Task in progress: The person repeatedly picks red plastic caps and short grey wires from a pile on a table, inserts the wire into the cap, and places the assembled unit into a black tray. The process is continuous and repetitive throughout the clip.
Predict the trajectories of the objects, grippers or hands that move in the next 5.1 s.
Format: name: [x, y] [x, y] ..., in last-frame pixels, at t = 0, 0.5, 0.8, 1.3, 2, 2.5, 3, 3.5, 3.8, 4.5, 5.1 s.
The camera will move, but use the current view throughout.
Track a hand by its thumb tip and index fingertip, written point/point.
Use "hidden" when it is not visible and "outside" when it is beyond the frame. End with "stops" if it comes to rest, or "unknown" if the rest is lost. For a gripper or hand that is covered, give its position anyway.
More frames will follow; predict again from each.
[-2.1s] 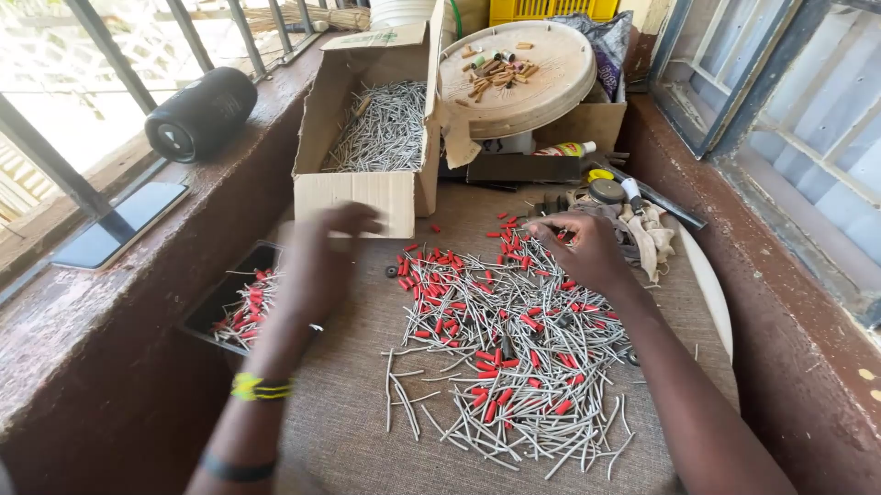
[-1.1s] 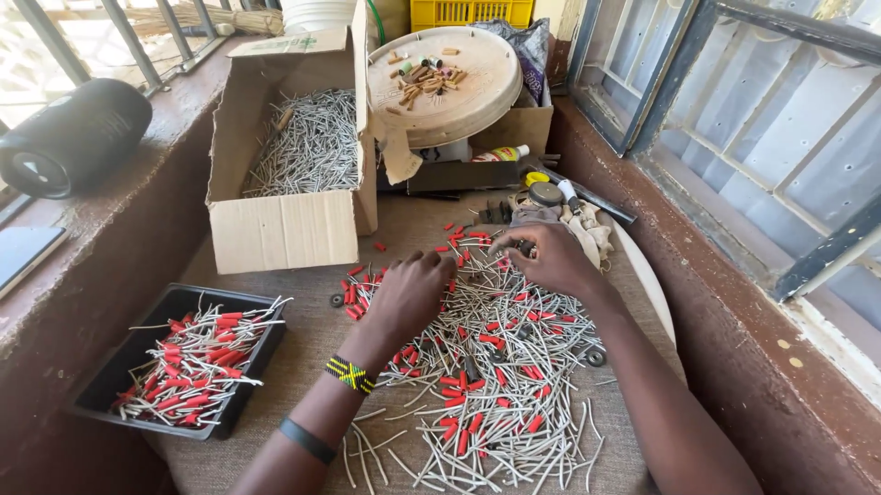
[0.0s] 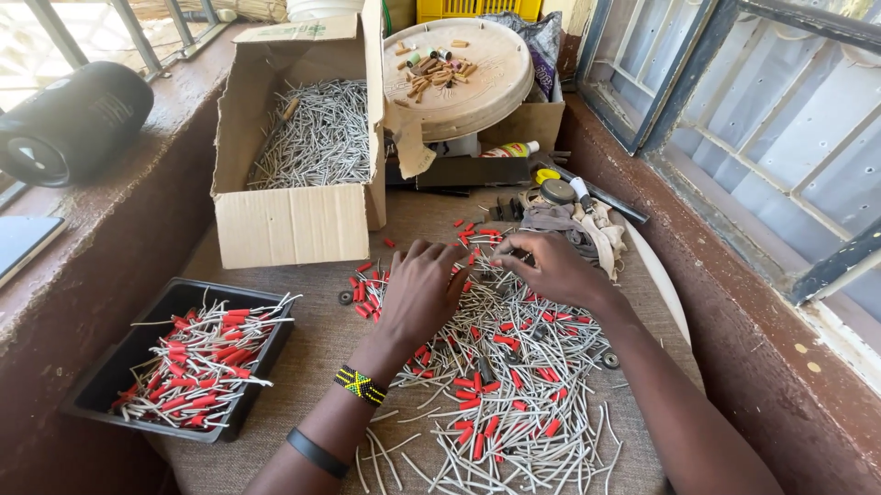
short grey wire: hidden [468, 246] [458, 244] [464, 247] [448, 238] [220, 283] hidden hidden hidden hidden hidden
left hand: [465, 274]/[466, 257] [475, 258]/[469, 253] [469, 246]/[463, 251] [470, 255]/[471, 262] [460, 247]/[462, 252] [202, 288]/[194, 288] [185, 350]/[199, 343] [167, 337]/[183, 326] [141, 297]/[189, 269] [447, 278]/[467, 269] [443, 267]/[446, 263]
right hand: [500, 260]/[495, 263] [484, 254]/[475, 260] [484, 258]/[470, 259] [481, 263]/[470, 265] [465, 267]/[463, 260] [470, 272]/[462, 264] [460, 288]/[454, 284] [463, 292]/[460, 285] [466, 291]/[463, 285] [491, 278]/[471, 262] [483, 307]/[478, 297]

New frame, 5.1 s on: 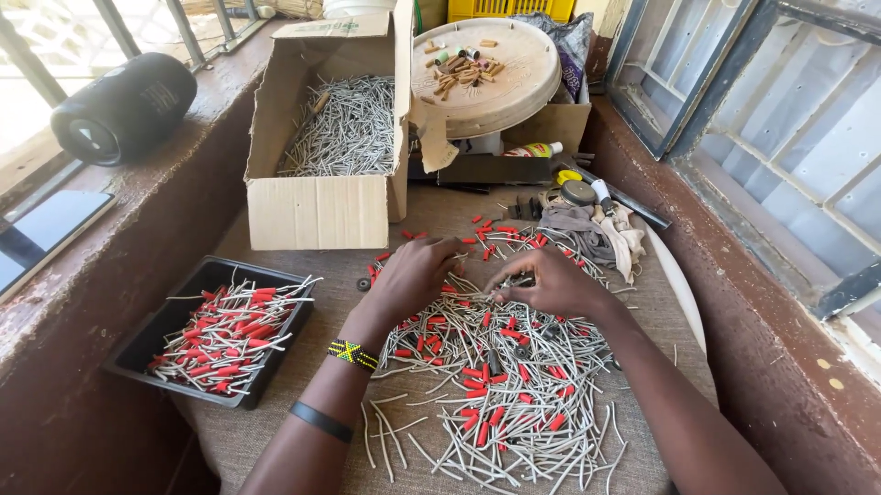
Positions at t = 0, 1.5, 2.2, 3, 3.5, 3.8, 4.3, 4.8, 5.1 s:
short grey wire: hidden [490, 257] [496, 239] [493, 244] [491, 252] [496, 257] [485, 253] [495, 251] [485, 235]
left hand: [459, 260]/[462, 257] [474, 253]/[471, 245] [467, 250]/[469, 243] [466, 248]/[470, 246] [464, 257]/[469, 258] [471, 255]/[475, 256] [462, 252]/[463, 242] [477, 257]/[477, 245] [481, 258]/[476, 259]
right hand: [496, 302]/[492, 292] [502, 266]/[495, 253] [519, 233]/[509, 226] [514, 242]/[503, 235] [509, 252]/[498, 247] [521, 254]/[495, 254] [503, 264]/[484, 255] [507, 248]/[495, 239] [495, 258]/[486, 254]

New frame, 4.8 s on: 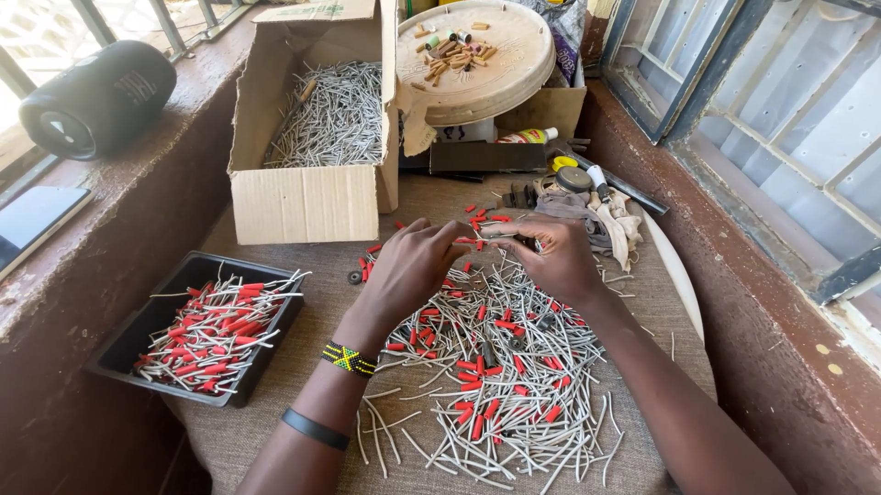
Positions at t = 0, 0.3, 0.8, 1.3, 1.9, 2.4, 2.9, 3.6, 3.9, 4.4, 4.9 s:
short grey wire: [485, 241] [474, 224] [457, 199] [467, 201] [476, 213] [479, 221] [490, 226] [497, 224] [488, 235] stops
left hand: [466, 247]/[466, 235] [471, 248]/[465, 249] [448, 226]/[450, 227] [470, 219]/[473, 211] [470, 231]/[470, 216] [472, 238]/[473, 224] [478, 248]/[475, 242] [473, 250]/[478, 229] [467, 243]/[472, 242] [469, 237]/[475, 239] [464, 232]/[471, 228]
right hand: [496, 238]/[484, 228] [485, 248]/[474, 244] [485, 266]/[479, 244] [460, 271]/[456, 273] [497, 227]/[498, 218] [501, 233]/[499, 231] [493, 236]/[490, 233] [498, 239]/[496, 229] [500, 235]/[489, 223] [491, 237]/[493, 226] [500, 233]/[493, 231]

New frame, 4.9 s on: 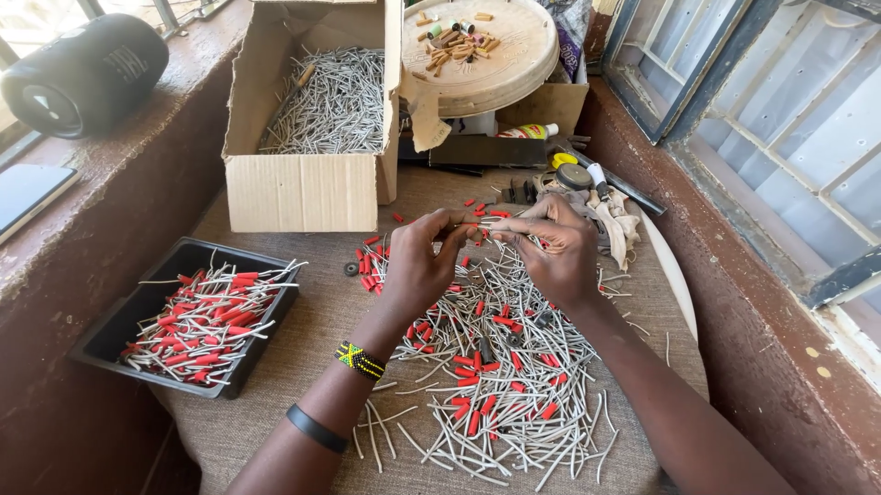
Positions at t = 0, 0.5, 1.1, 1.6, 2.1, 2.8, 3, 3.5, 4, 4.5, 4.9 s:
short grey wire: [490, 228] [491, 234] [348, 222] hidden hidden hidden hidden hidden hidden hidden hidden
short grey wire: hidden hidden hidden hidden hidden hidden hidden [499, 237] [511, 220] stops
left hand: [468, 228]/[475, 223] [472, 230]/[478, 224] [303, 236]/[309, 223] [297, 261]/[314, 262] [448, 246]/[458, 245] [466, 224]/[457, 218] [473, 235]/[473, 220] [467, 235]/[471, 224] [467, 227]/[471, 220] [469, 224]/[470, 217] [482, 222]/[479, 222]
right hand: [504, 229]/[498, 227] [493, 232]/[491, 226] [540, 185]/[540, 225] [513, 224]/[504, 224] [518, 253]/[508, 249] [496, 274]/[500, 265] [503, 297]/[500, 274] [511, 250]/[500, 236] [515, 221]/[512, 208] stops

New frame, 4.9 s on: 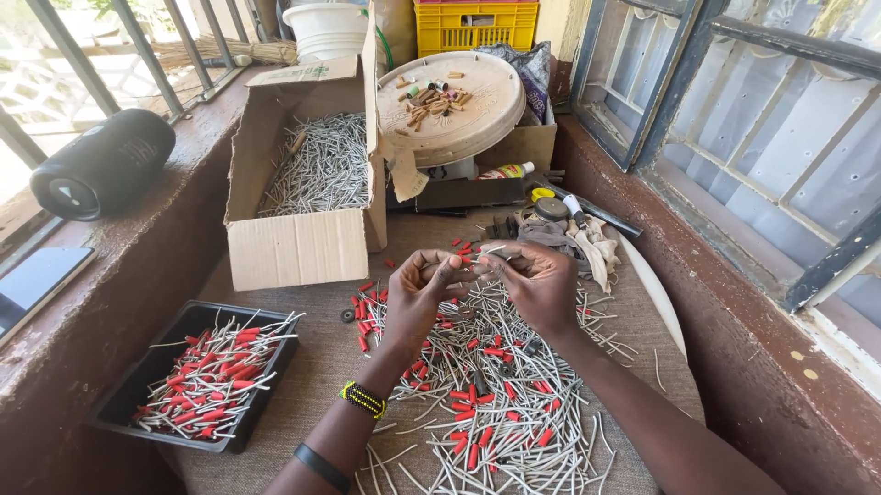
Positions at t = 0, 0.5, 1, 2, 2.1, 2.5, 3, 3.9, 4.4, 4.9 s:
red plastic cap: [464, 260] [454, 260] [436, 252] [450, 261] [449, 256] [448, 256] [458, 264] [461, 268] [280, 282] hidden
short grey wire: [489, 252] [485, 247] [457, 252] [468, 260] [466, 256] [463, 257] [473, 259] [476, 266] [303, 274] hidden
left hand: [460, 259]/[459, 259] [448, 260]/[449, 256] [426, 250]/[432, 254] [441, 254]/[440, 261] [438, 254]/[439, 259] [442, 256]/[441, 252] [455, 265]/[457, 263] [457, 270]/[457, 261] [270, 287]/[271, 274] [188, 349]/[222, 312]
right hand: [486, 257]/[485, 248] [484, 252]/[482, 248] [479, 267]/[470, 251] [482, 258]/[475, 252] [477, 259]/[473, 250] [471, 257]/[466, 249] [480, 259]/[475, 252] [476, 264]/[473, 251] [491, 243]/[487, 268] [502, 262]/[476, 252]

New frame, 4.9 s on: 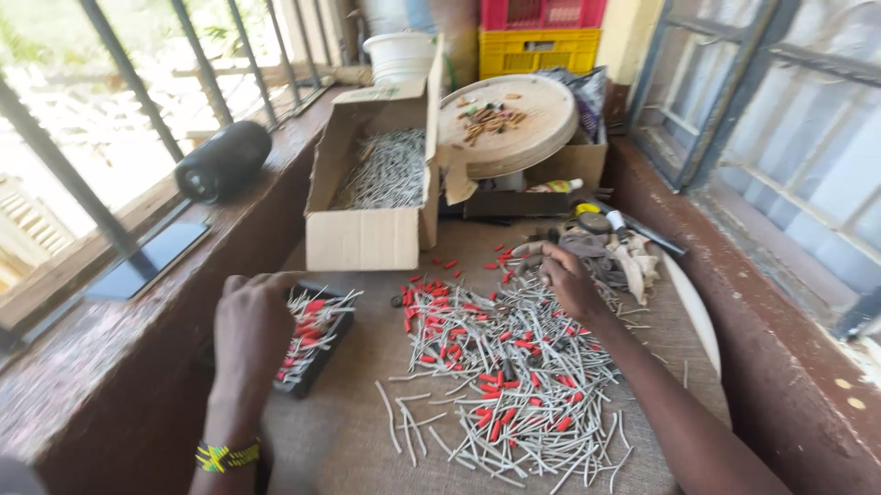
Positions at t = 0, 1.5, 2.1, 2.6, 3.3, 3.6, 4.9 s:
left hand: [273, 307]/[300, 282] [486, 287]/[497, 284] [478, 271]/[491, 266] [478, 274]/[491, 269] [494, 263]/[501, 260] [493, 264]/[500, 262] [495, 258]/[491, 249]
right hand: [538, 263]/[515, 252] [518, 278]/[506, 276] [519, 303]/[518, 306] [533, 300]/[536, 304] [525, 269]/[516, 258] [530, 258]/[523, 247] [523, 252]/[531, 241]

